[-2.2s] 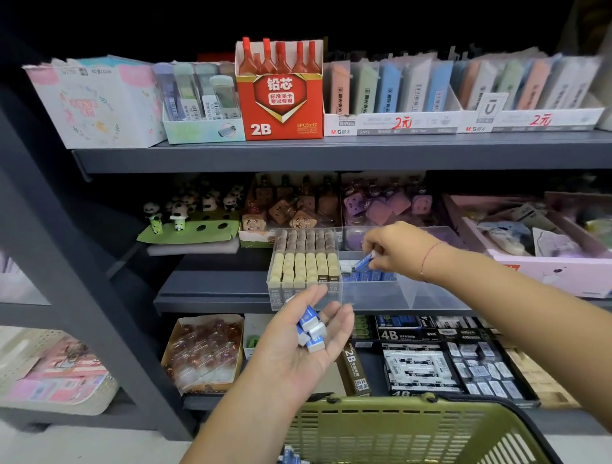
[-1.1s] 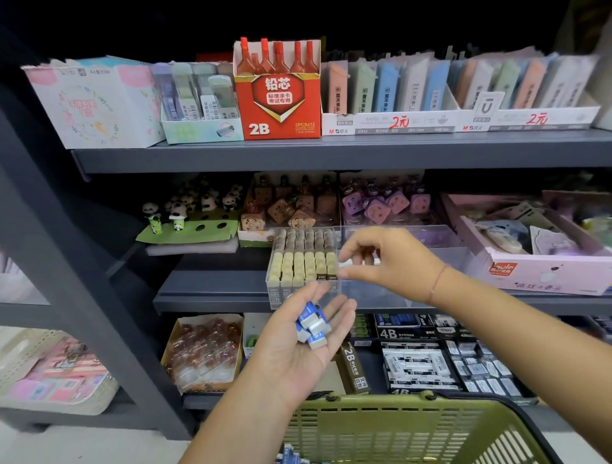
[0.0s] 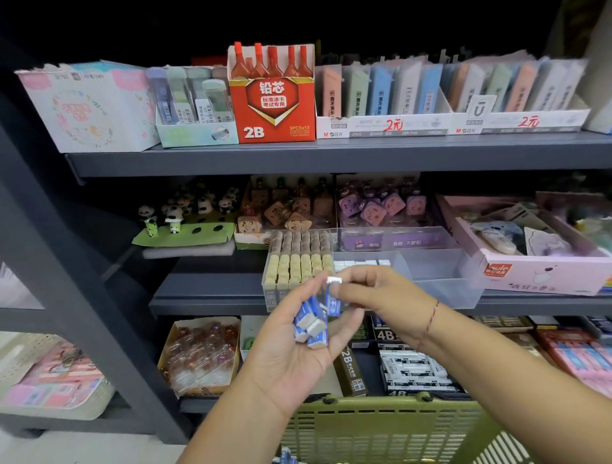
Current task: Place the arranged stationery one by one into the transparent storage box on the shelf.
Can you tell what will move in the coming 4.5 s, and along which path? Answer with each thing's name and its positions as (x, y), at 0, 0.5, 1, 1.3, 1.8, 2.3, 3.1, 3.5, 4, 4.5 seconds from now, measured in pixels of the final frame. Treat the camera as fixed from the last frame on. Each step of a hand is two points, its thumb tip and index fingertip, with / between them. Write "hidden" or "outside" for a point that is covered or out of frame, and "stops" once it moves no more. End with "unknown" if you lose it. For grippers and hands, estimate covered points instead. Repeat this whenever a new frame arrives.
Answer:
handful of blue and white lead cases: (311, 323) (309, 331) (312, 325) (321, 324) (328, 337) (328, 332) (331, 340) (325, 343) (327, 337) (326, 338)
blue lead case with white cap: (333, 297) (366, 269) hidden hidden hidden hidden hidden hidden hidden hidden
blue lead case with white cap: hidden hidden (317, 312) (328, 307) (350, 293) (372, 270) hidden hidden hidden hidden
blue lead case with white cap: hidden hidden hidden hidden hidden hidden (353, 311) (413, 230) (389, 255) (384, 270)
left hand: (329, 283)/(346, 273) (310, 293)/(332, 299) (321, 296)/(340, 290) (327, 290)/(344, 292) (337, 299)/(354, 307) (347, 317)/(355, 308) (354, 316)/(361, 315) (342, 324)/(351, 317) (350, 332)/(355, 317) (348, 330)/(355, 317)
right hand: (328, 289)/(327, 294) (369, 270)/(367, 264) (356, 270)/(366, 268) (328, 294)/(329, 282) (357, 293)/(350, 277) (370, 269)/(370, 259) (343, 322)/(342, 309) (390, 245)/(400, 239) (393, 252)/(389, 248) (380, 274)/(388, 263)

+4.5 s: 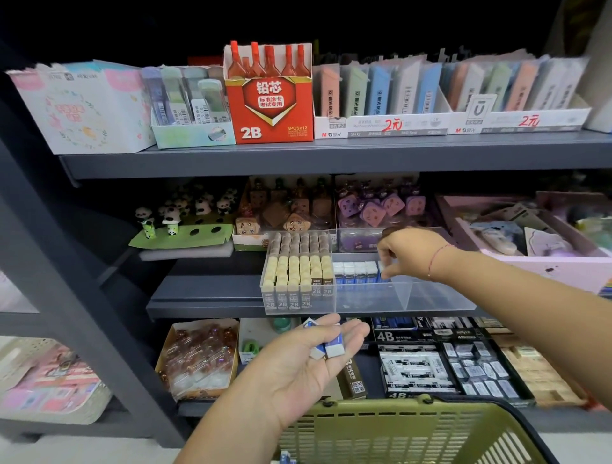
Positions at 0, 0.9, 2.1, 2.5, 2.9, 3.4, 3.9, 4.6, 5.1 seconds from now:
handful of blue and white lead cases: (325, 341) (321, 326) hidden hidden hidden hidden hidden hidden hidden
blue lead case with white cap: (334, 344) (358, 301) hidden hidden hidden hidden hidden hidden hidden
blue lead case with white cap: hidden hidden (313, 329) (320, 323) (329, 325) (340, 271) hidden hidden hidden
left hand: (348, 333)/(354, 319) (349, 316)/(357, 298) (339, 314)/(342, 299) (320, 288)/(348, 308) (324, 284)/(355, 296) (327, 303)/(302, 268) (325, 307)/(302, 271) (255, 433)/(228, 416) (253, 427)/(243, 428)
right hand: (379, 275)/(387, 264) (362, 296)/(359, 287) (396, 257)/(393, 261) (364, 269)/(359, 263) (332, 318)/(333, 307) (343, 276)/(345, 269) (344, 267)/(347, 277) (296, 460)/outside (260, 460)/outside

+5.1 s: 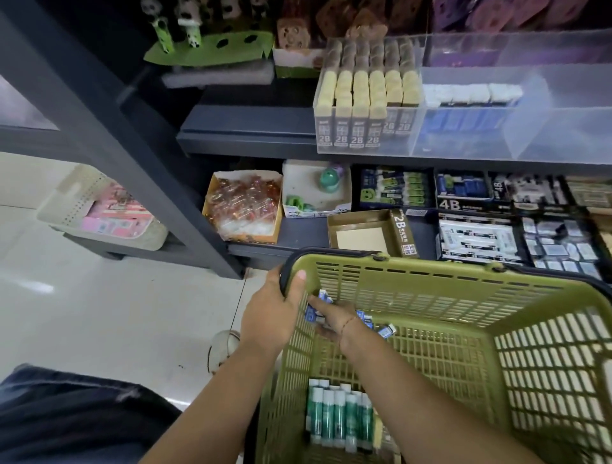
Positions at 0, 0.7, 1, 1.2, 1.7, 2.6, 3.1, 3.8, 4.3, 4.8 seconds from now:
handful of blue and white lead cases: (318, 306) (319, 312) (339, 316) (381, 288) (403, 225) (410, 185) (406, 182) (396, 173) (392, 172) (368, 166)
blue lead case with white cap: hidden hidden hidden hidden hidden hidden (524, 46) (463, 92) hidden hidden
left hand: (299, 269)/(288, 270) (299, 269)/(291, 271) (308, 264)/(287, 245) (358, 227)/(354, 215) (402, 123)/(460, 163) (402, 88)/(459, 139) (442, 127)/(435, 143) (423, 115)/(422, 132) (415, 111)/(419, 133) (382, 109)/(393, 125)
right hand: (303, 296)/(315, 304) (302, 305)/(310, 309) (329, 310)/(324, 311) (368, 275)/(349, 275) (421, 162)/(399, 143) (407, 209)/(403, 154) (513, 53)/(525, 20) (446, 102)/(451, 102) (429, 110)/(449, 103) (423, 160)/(434, 155)

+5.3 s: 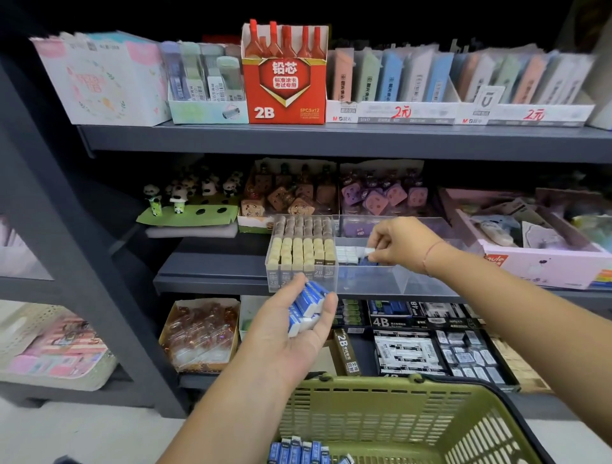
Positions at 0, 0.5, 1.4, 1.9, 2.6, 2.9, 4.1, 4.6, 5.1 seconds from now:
handful of blue and white lead cases: (306, 307) (312, 310) (322, 309) (307, 307) (314, 315) (321, 315) (328, 319) stops
blue lead case with white cap: hidden hidden (356, 298) (363, 262) hidden hidden hidden hidden hidden
blue lead case with white cap: hidden hidden hidden hidden hidden hidden (399, 237) (382, 265) (380, 266)
left hand: (313, 271)/(319, 278) (320, 276)/(324, 284) (339, 279)/(341, 283) (322, 274)/(326, 278) (327, 283)/(334, 286) (334, 284)/(340, 287) (345, 293)/(349, 292) stops
right hand: (370, 259)/(372, 253) (367, 260)/(368, 261) (353, 310)/(349, 286) (369, 274)/(370, 268) (373, 263)/(381, 254) (378, 259)/(384, 258) (401, 234)/(400, 229) (386, 262)/(385, 257) (384, 265)/(386, 261)

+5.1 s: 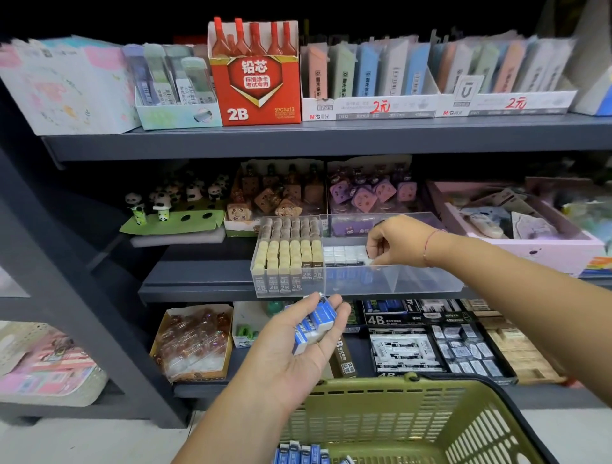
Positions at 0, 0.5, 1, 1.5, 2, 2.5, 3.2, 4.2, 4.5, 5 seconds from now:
blue lead case with white cap: hidden hidden hidden hidden hidden hidden (362, 280) (383, 259) hidden hidden
left hand: (329, 297)/(334, 295) (327, 298)/(334, 294) (328, 297)/(333, 293) (328, 296)/(332, 291) (329, 297)/(335, 293) (334, 298)/(340, 293) (345, 297)/(356, 296) (334, 296)/(345, 296) (333, 295)/(343, 294) (328, 286)/(338, 291)
right hand: (374, 263)/(375, 260) (369, 268)/(369, 254) (367, 269)/(372, 259) (373, 261)/(379, 253) (370, 256)/(381, 252) (372, 249)/(382, 248) (366, 268)/(361, 265) (380, 259)/(385, 253) (379, 257)/(383, 252) (322, 308)/(318, 293)

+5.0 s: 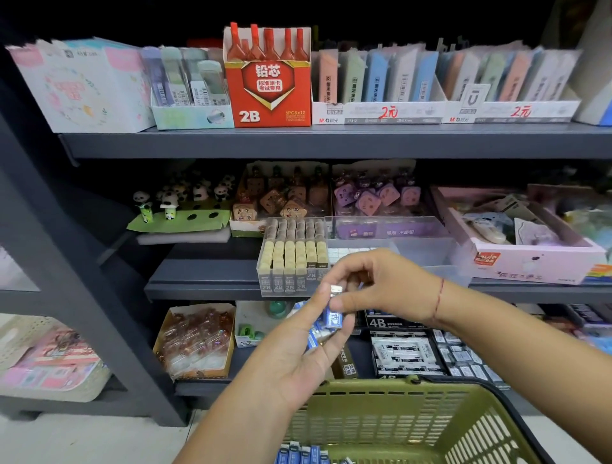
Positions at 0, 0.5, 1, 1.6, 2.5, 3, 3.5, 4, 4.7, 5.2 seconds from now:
handful of blue and white lead cases: (311, 327) (312, 322) (312, 323) (312, 322) (308, 323) (309, 325) (313, 312) (308, 327) stops
blue lead case with white cap: (334, 308) (342, 261) (334, 268) hidden hidden hidden hidden hidden hidden hidden
blue lead case with white cap: hidden hidden hidden (333, 301) (345, 266) hidden hidden hidden hidden hidden
blue lead case with white cap: hidden hidden hidden hidden hidden hidden hidden (324, 287) (340, 267) hidden
left hand: (335, 286)/(344, 292) (332, 302)/(335, 298) (332, 300)/(336, 299) (348, 319)/(341, 306) (339, 311)/(337, 306) (338, 307)/(339, 304) (333, 292)/(342, 286) (323, 285)/(346, 290) (326, 289)/(345, 297) (324, 292)/(335, 301)
right hand: (329, 307)/(324, 292) (340, 264)/(340, 257) (336, 252)/(335, 265) (327, 299)/(326, 293) (342, 257)/(351, 257) (347, 255)/(349, 269) (326, 310)/(316, 284) (332, 284)/(328, 277) (334, 261)/(340, 266) (340, 256)/(344, 273)

